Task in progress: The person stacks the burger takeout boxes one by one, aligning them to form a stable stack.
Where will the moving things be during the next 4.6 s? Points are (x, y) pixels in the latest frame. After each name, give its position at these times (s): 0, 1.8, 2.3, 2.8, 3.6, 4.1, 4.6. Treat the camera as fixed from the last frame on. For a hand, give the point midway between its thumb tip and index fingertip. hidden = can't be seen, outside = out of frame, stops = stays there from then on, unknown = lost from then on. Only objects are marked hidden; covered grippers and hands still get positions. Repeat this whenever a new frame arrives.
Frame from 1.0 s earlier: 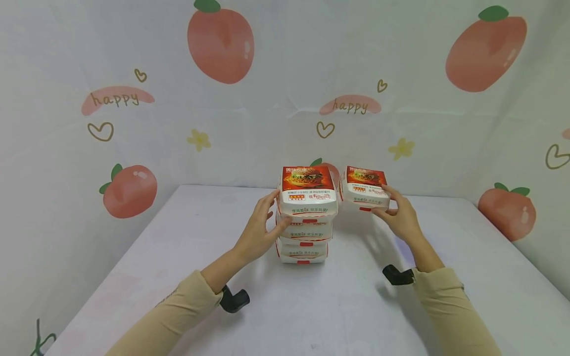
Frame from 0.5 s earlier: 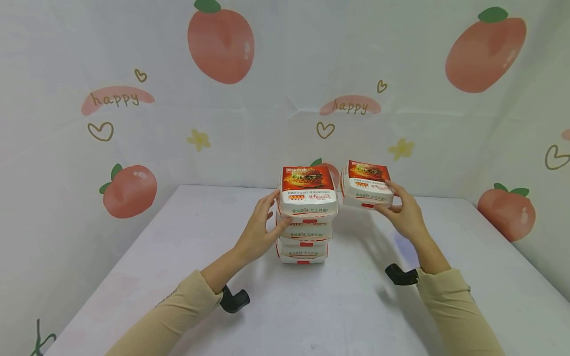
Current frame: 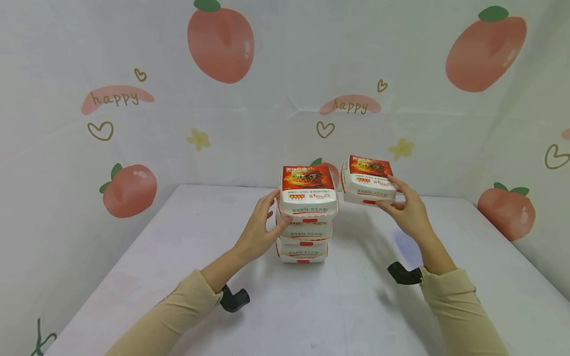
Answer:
red and white burger takeout box: (369, 180) (372, 162) (369, 156) (366, 152) (356, 150) (347, 150) (335, 152)
right hand: (383, 190) (388, 173) (386, 167) (383, 163) (373, 162) (365, 162) (353, 163)

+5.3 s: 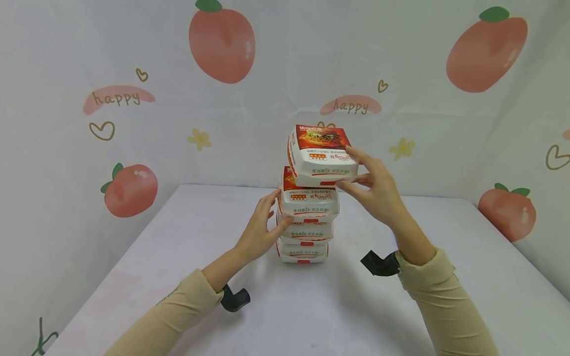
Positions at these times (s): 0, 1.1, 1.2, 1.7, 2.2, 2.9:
red and white burger takeout box: (323, 156) (312, 163) (311, 163) (311, 165) (311, 164) hidden
right hand: (341, 166) (330, 172) stops

